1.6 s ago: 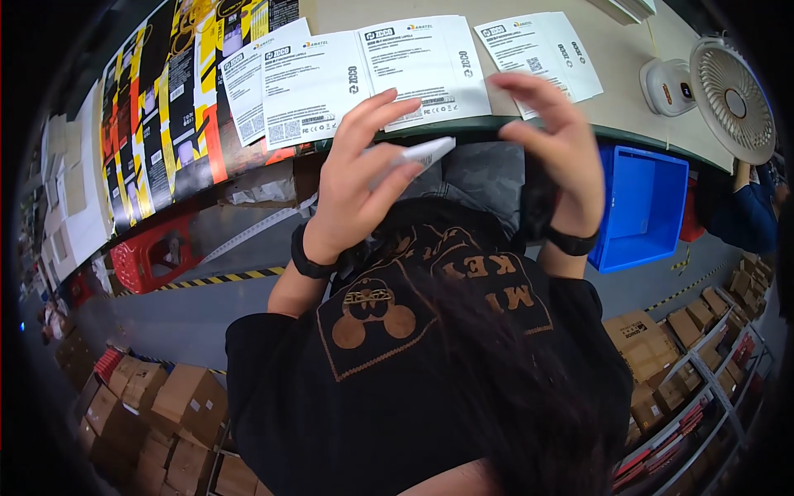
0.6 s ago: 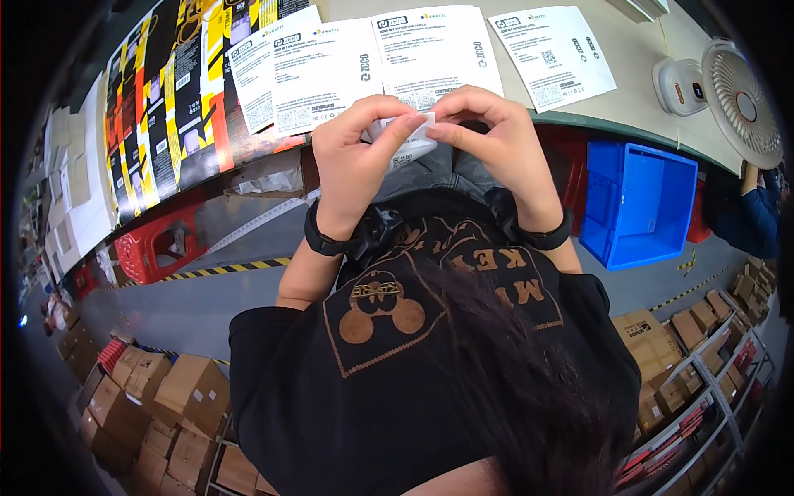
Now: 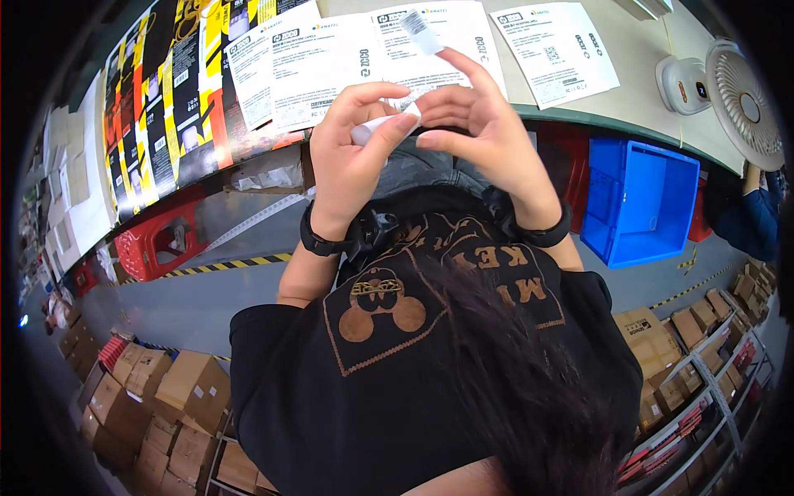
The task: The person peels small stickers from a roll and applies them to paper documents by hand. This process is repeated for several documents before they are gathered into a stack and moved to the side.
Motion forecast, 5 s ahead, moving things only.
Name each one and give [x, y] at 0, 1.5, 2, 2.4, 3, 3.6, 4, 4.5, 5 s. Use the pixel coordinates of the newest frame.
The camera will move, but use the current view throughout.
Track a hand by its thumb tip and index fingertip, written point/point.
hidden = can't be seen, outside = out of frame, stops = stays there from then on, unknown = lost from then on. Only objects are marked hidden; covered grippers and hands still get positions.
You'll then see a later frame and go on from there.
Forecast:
white sticker backing strip: [387, 123] [448, 140] [450, 140] [447, 143] [442, 147] [454, 154] stops
white printed document: [435, 50] [429, 56] [430, 56] [431, 56] [434, 56] [548, 45] stops
small QR code sticker: [421, 32] [478, 6] [472, 8] [474, 5] [501, 10] [633, 23] [455, 43] [439, 55] [444, 53]
small QR code sticker: hidden [444, 57] [444, 56] [436, 56] [437, 54] [545, 42] stops
left hand: [413, 120]/[400, 101] [446, 148]/[417, 156] [447, 151]/[416, 161] unknown
right hand: [426, 122]/[440, 49] [466, 46]/[497, 16] [461, 45]/[492, 16] [441, 54]/[479, 15] [497, 49]/[515, 22] [593, 55]/[627, 44] [476, 43]/[479, 37] [452, 50]/[459, 48] [458, 50]/[465, 49]

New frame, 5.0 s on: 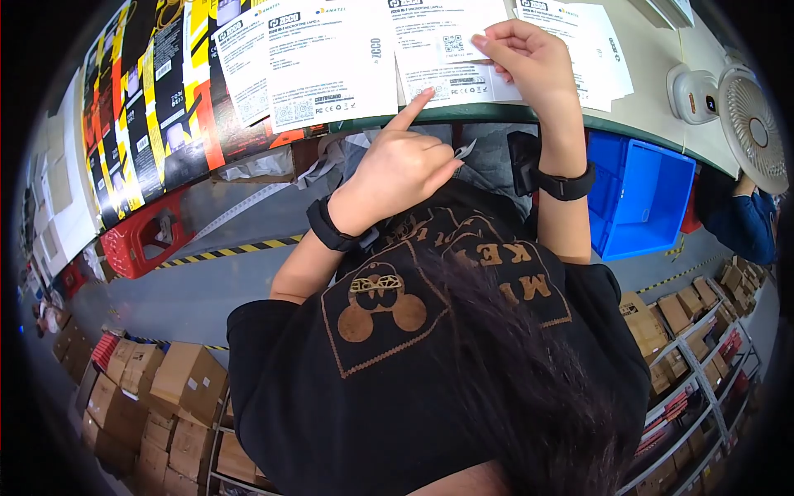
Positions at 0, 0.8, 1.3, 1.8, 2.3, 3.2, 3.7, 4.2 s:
white sticker backing strip: [463, 151] [462, 153] [461, 153] [459, 148] [444, 147] [398, 117] [390, 117] [375, 124]
white printed document: [453, 50] [450, 50] [450, 47] [450, 42] [542, 52] stops
small QR code sticker: [459, 45] [456, 45] [451, 43] [450, 42] [541, 50] stops
small QR code sticker: hidden hidden hidden hidden [450, 146] outside [409, 8] outside
small QR code sticker: hidden hidden hidden hidden hidden [420, 108] [392, 100] [476, 36]
left hand: [455, 162]/[435, 167] [453, 162]/[434, 167] [450, 160]/[432, 166] [449, 158]/[431, 164] [445, 169]/[418, 171] [415, 140]/[405, 108] [402, 114]/[390, 107] [374, 141]/[351, 142]
right hand: [475, 42]/[480, 41] [458, 50]/[488, 35] [487, 47]/[503, 25] [506, 33]/[511, 18] [506, 109]/[495, 71] [485, 60]/[499, 6] [418, 100]/[426, 26] [506, 44]/outside

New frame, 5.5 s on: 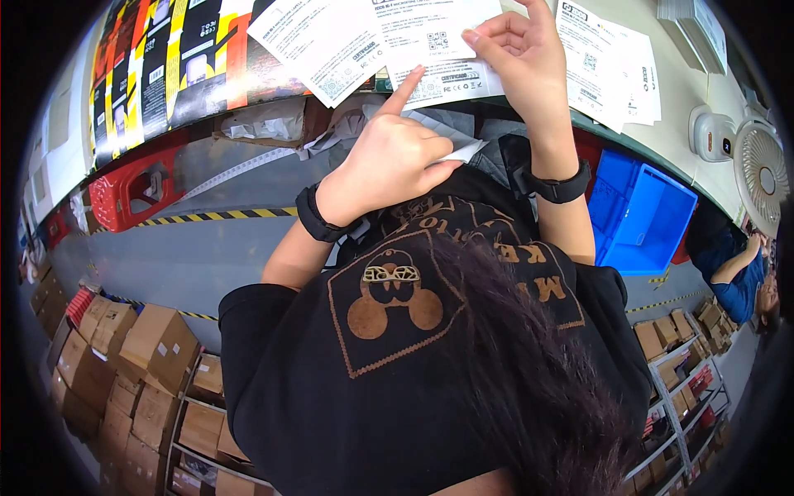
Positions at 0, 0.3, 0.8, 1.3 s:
white sticker backing strip: [462, 150] [461, 152] [460, 149] [354, 111]
left hand: [453, 160]/[431, 161] [451, 163]/[430, 162] [449, 161]/[428, 160] [324, 125]/[319, 121]

